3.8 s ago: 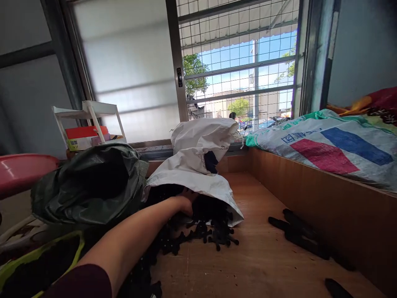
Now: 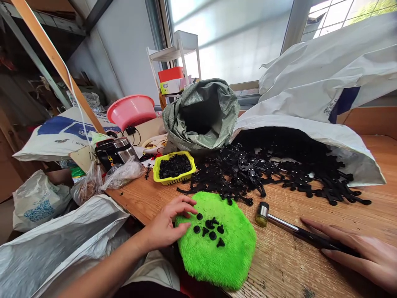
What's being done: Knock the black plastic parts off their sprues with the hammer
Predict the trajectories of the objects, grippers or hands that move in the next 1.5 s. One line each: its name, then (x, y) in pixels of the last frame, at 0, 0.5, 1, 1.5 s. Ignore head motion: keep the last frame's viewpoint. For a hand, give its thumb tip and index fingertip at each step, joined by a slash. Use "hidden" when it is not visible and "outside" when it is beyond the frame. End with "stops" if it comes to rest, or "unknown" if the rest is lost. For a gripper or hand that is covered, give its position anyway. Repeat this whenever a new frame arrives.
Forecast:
left hand: (189, 225)/(197, 217) (205, 219)/(212, 221) (205, 227)/(207, 232) (195, 221)/(209, 223)

